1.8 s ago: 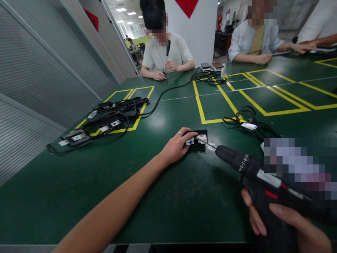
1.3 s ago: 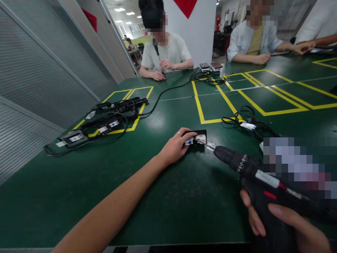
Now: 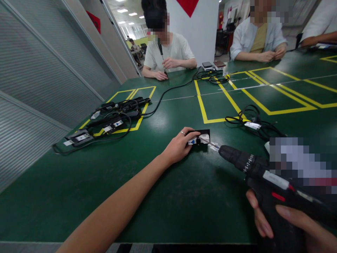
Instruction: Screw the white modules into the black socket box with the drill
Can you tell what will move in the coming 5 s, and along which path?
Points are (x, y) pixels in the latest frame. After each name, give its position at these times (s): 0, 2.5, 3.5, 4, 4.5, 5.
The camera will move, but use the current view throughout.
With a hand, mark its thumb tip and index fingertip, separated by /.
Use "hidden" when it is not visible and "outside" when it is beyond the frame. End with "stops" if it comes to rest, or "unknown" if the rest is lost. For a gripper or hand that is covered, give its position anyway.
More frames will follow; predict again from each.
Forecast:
right hand: (251, 204)/(231, 204) (249, 202)/(232, 204) (251, 206)/(227, 195) (252, 205)/(230, 206) (251, 204)/(231, 205) (248, 201)/(231, 202)

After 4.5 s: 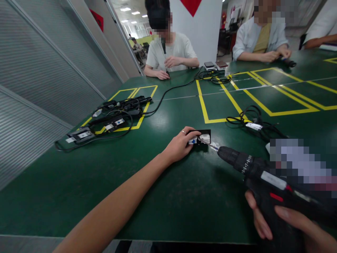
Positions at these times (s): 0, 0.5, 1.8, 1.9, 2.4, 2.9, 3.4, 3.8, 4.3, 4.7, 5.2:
right hand: (250, 204)/(230, 205) (247, 201)/(230, 202) (249, 203)/(230, 203) (248, 202)/(230, 204) (249, 204)/(230, 204) (251, 205)/(229, 204) (247, 204)/(230, 205) (249, 204)/(230, 202) (247, 204)/(230, 202) (248, 204)/(230, 205) (249, 202)/(226, 193)

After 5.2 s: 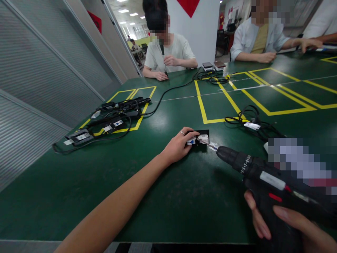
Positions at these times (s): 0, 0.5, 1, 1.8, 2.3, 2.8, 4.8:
right hand: (248, 203)/(225, 194) (247, 203)/(227, 203) stops

